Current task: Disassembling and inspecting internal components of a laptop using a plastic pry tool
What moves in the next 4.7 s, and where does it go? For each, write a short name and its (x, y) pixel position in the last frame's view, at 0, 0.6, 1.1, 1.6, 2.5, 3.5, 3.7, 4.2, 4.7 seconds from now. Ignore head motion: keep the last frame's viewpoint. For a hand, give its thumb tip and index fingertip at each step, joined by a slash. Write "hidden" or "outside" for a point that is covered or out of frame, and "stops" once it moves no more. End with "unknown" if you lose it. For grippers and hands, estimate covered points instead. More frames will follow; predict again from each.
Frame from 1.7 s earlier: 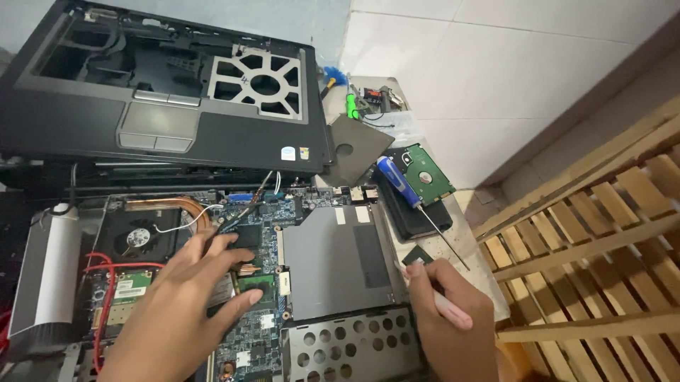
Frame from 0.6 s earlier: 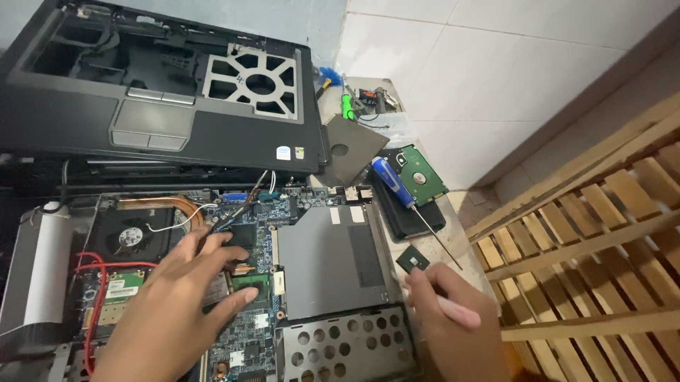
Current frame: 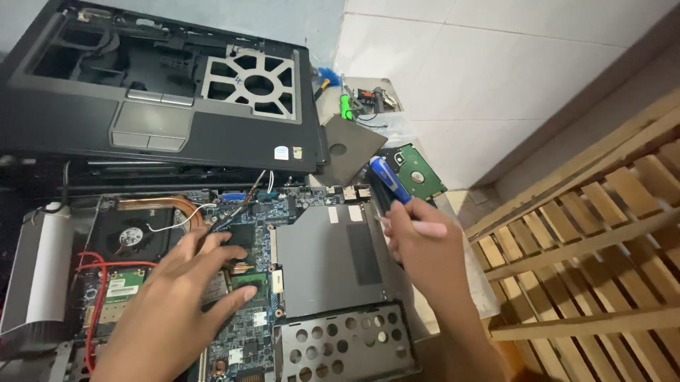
pink-handled pry tool: (418, 226) (436, 247) (419, 213) (413, 206) (429, 277) (448, 299) (441, 298) (435, 304) (432, 299)
left hand: (251, 294)/(245, 257) (250, 294)/(244, 256) (254, 293)/(246, 254) (254, 294)/(245, 256) (255, 293)/(246, 254) (251, 296)/(250, 256) (250, 295)/(249, 255) (228, 294)/(225, 251) (223, 292)/(218, 251)
right hand: (396, 211)/(388, 239) (422, 215)/(391, 244) (391, 203)/(386, 211) (389, 196)/(377, 206) (405, 260)/(402, 238) (422, 289)/(417, 279) (426, 286)/(420, 271) (417, 294)/(410, 274) (415, 287)/(417, 278)

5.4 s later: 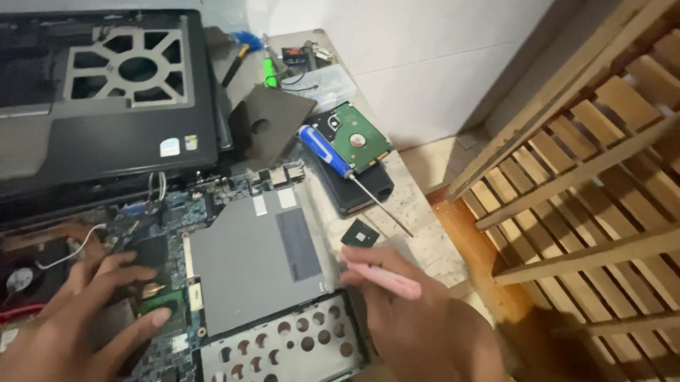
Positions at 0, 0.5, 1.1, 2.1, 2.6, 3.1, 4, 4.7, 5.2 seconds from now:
pink-handled pry tool: (377, 276) (373, 270) (375, 292) (385, 296) (384, 321) (378, 317) (366, 255) (350, 227) (362, 203)
right hand: (354, 277)/(340, 257) (351, 268)/(336, 255) (358, 276)/(342, 268) (358, 281)/(345, 274) (362, 297)/(344, 294) (342, 296)/(344, 287) (329, 251)/(332, 245) (319, 222)/(320, 225) (337, 204)/(344, 202)

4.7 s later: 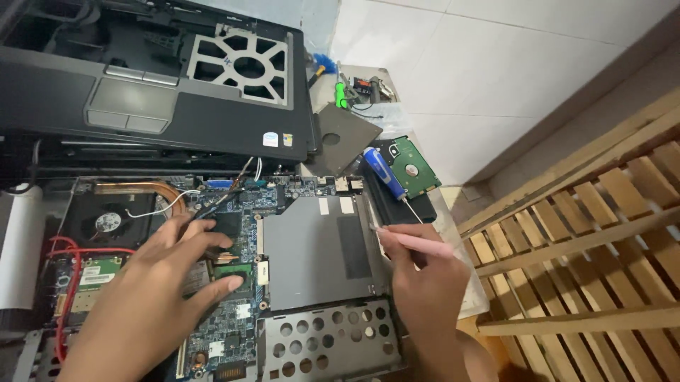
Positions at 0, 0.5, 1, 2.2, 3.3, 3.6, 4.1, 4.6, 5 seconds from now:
pink-handled pry tool: (412, 243) (419, 226) (417, 260) (419, 201) (410, 198) (412, 212) (416, 220) (415, 255) (438, 261)
right hand: (386, 233)/(384, 236) (398, 222)/(401, 221) (389, 254)/(386, 253) (390, 202)/(388, 205) (378, 218)/(380, 218) (387, 223)/(385, 222) (393, 231)/(392, 233) (389, 264)/(390, 278) (388, 267)/(389, 259)

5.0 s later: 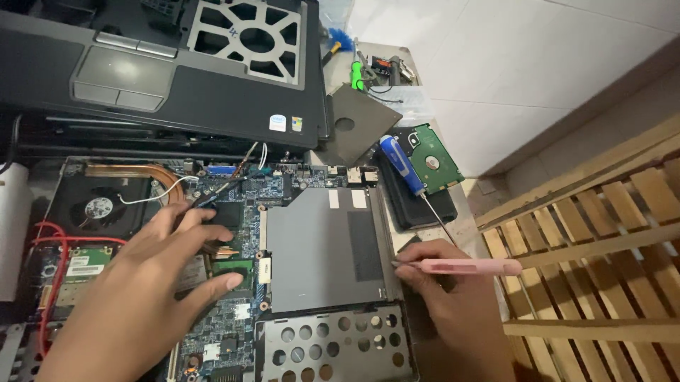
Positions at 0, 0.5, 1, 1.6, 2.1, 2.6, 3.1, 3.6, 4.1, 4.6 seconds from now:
pink-handled pry tool: (457, 266) (455, 254) (459, 270) (459, 297) (454, 257) (456, 239) (430, 191) (419, 161) (444, 230) (420, 167)
right hand: (401, 269)/(402, 260) (397, 266)/(400, 273) (399, 285)/(412, 298) (407, 305)/(410, 312) (402, 263)/(403, 266) (405, 241)/(410, 247) (385, 204)/(394, 208) (380, 177)/(391, 184) (393, 242)/(400, 248) (381, 187)/(393, 194)

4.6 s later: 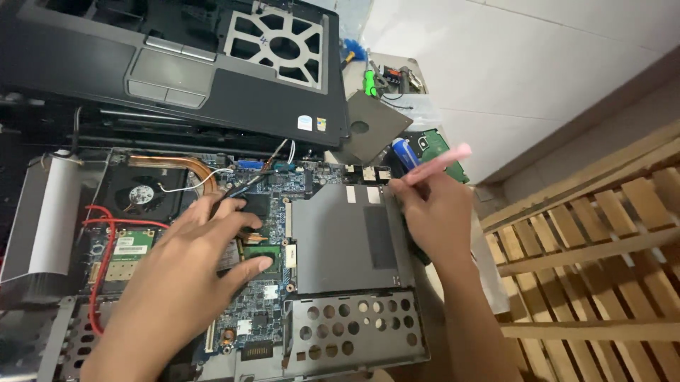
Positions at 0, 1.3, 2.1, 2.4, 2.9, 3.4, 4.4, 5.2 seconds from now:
pink-handled pry tool: (430, 168) (445, 217) (436, 191) (437, 180) (437, 192) (456, 236) (445, 188) (450, 186)
right hand: (394, 185)/(405, 192) (406, 231)/(410, 239) (396, 203)/(403, 212) (396, 192)/(404, 199) (399, 203)/(407, 212) (409, 235)/(414, 245) (406, 193)/(412, 208) (408, 188)/(409, 201)

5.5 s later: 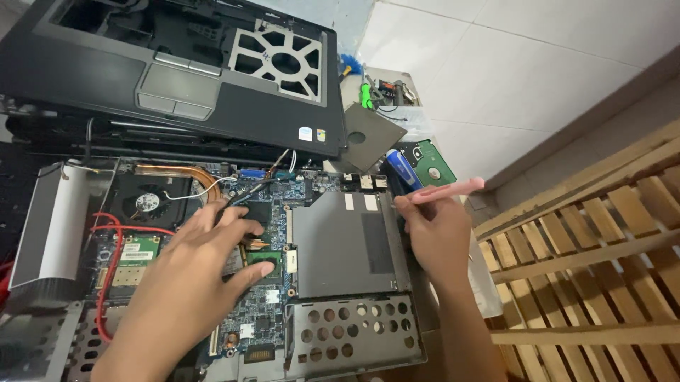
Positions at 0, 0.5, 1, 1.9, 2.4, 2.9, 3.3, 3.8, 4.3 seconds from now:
pink-handled pry tool: (440, 193) (432, 173) (434, 186) (434, 186) (434, 190) (438, 197) (448, 219) (458, 223) (459, 251)
right hand: (401, 197)/(403, 209) (394, 183)/(401, 188) (395, 202)/(404, 218) (397, 197)/(406, 203) (395, 204)/(401, 211) (397, 212)/(405, 216) (401, 228)/(410, 230) (413, 230)/(412, 235) (412, 256)/(414, 263)

